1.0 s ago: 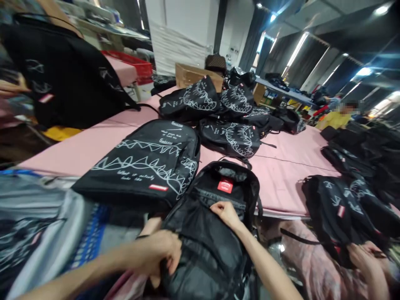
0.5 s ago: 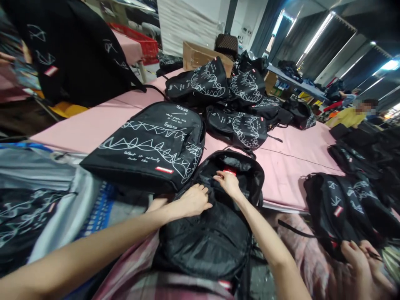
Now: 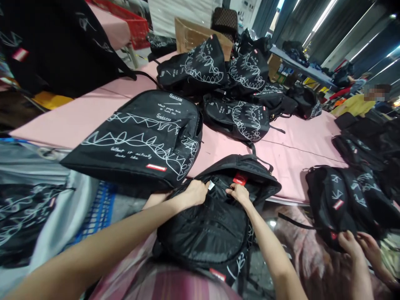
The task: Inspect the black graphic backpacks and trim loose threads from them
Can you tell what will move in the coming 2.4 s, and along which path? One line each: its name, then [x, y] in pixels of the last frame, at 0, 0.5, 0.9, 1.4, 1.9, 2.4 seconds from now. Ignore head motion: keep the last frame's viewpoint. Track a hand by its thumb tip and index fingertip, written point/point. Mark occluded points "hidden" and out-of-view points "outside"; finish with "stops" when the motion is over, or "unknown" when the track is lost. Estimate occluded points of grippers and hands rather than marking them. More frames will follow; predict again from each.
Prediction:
left hand: [204, 194]/[209, 184] [209, 200]/[215, 191] [211, 201]/[216, 191] stops

